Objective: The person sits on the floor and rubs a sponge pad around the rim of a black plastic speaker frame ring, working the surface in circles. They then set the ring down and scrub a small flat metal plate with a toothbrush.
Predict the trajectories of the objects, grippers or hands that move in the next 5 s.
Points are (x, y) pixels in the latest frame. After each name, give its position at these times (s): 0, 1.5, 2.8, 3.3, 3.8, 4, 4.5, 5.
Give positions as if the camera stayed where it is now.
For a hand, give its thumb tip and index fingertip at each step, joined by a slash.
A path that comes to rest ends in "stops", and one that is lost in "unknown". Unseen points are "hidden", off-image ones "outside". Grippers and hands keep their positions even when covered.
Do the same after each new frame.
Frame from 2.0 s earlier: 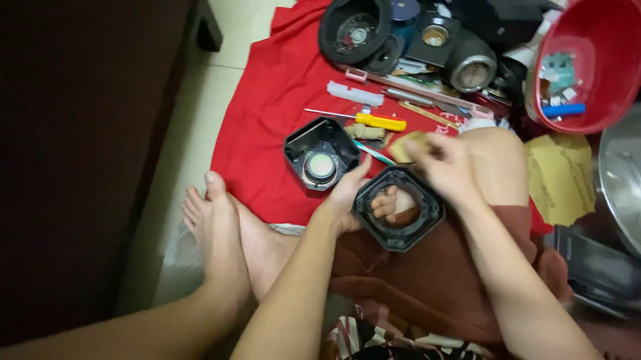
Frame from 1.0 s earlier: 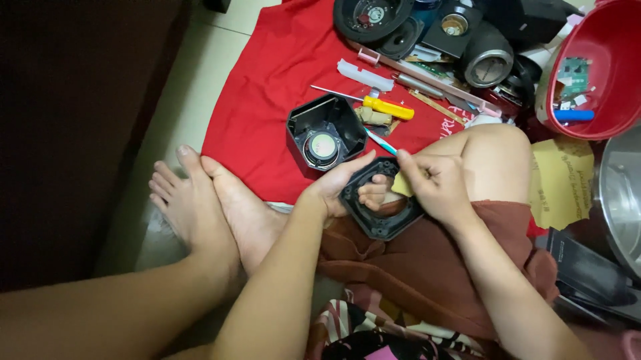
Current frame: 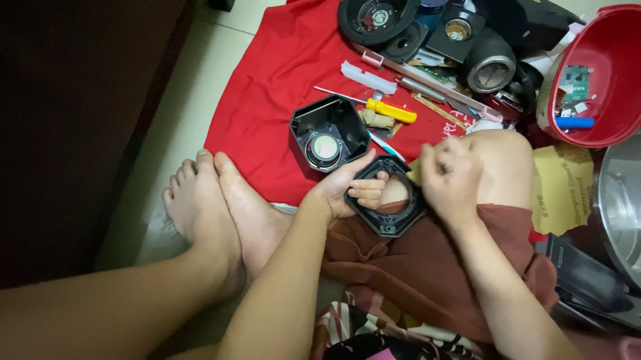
black plastic speaker frame ring: (388, 195) (384, 196) (388, 199) (390, 203) (386, 201) (389, 200) (416, 191) (458, 75)
small yellow sponge pad: (415, 174) (402, 184) (405, 171) (417, 170) (415, 183) (439, 188) (424, 170) (411, 154)
left hand: (372, 148)/(378, 174) (370, 149)/(377, 174) (373, 151)/(379, 177) (376, 160)/(386, 181) (373, 158)/(382, 181) (375, 157)/(384, 181) (424, 146)/(427, 179) (477, 75)/(455, 90)
right hand: (420, 149)/(429, 179) (409, 146)/(420, 183) (411, 142)/(421, 168) (424, 172)/(431, 163) (416, 184)/(420, 176) (449, 184)/(455, 173) (475, 166)/(492, 143) (493, 188)/(513, 157)

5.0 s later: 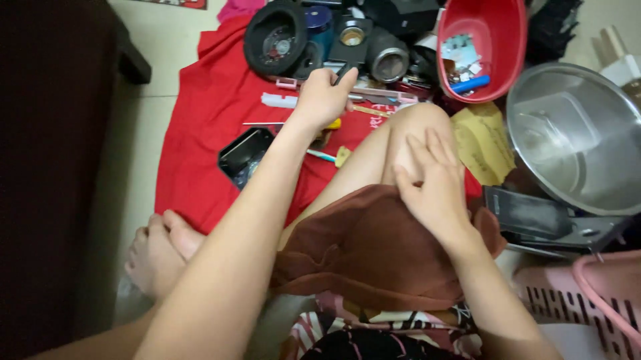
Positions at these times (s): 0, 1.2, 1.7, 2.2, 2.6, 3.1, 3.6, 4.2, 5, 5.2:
black plastic speaker frame ring: (344, 76) (341, 117) stops
black octagonal speaker housing: (245, 158) (251, 167) (247, 170) (250, 172) (251, 171) (241, 133) (251, 159) (286, 180) (293, 184) (292, 182)
left hand: (355, 73)/(346, 90) (229, 153)/(217, 146) (216, 150)/(210, 144) (222, 153)/(213, 147) (224, 150)/(214, 145) (238, 141)/(155, 137) (234, 154)/(206, 139) (262, 176)/(254, 168) (267, 180)/(261, 180) (265, 178)/(259, 177)
right hand: (397, 170)/(407, 137) (229, 149)/(228, 139) (225, 151)/(224, 140) (228, 151)/(229, 140) (228, 149)/(226, 141) (276, 145)/(282, 142) (257, 202)/(242, 170) (276, 218)/(265, 210) (287, 211)/(275, 220) (317, 199)/(307, 197)

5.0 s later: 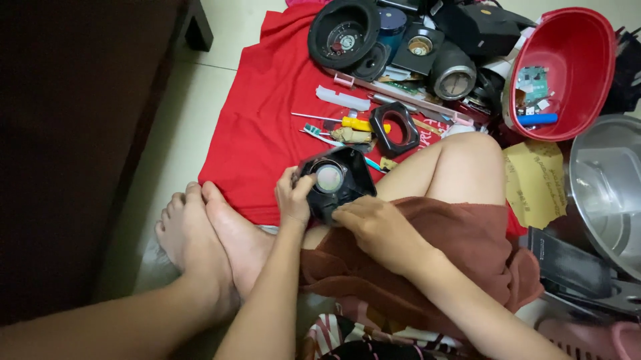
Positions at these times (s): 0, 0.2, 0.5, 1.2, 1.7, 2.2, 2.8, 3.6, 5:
black octagonal speaker housing: (337, 183) (331, 181) (313, 166) (244, 82) stops
small square metal plate: hidden (380, 202) (407, 185) (357, 164) (304, 174) stops
white and teal toothbrush: (335, 143) (335, 143) (335, 143) (335, 143) (322, 137) (366, 106) outside outside (324, 153)
left hand: (317, 175)/(309, 173) (314, 173)/(306, 171) (288, 161)/(295, 161) (232, 110)/(226, 123) (247, 131)/(257, 139) (287, 114)/(290, 136) (525, 164)/(527, 155) (527, 165)/(533, 161) (210, 167)/(193, 166)
right hand: (348, 211)/(333, 217) (381, 204)/(373, 201) (420, 167)/(418, 176) (364, 146)/(368, 143) (347, 154)/(348, 148) (381, 135)/(375, 130) outside outside (309, 156)/(343, 159)

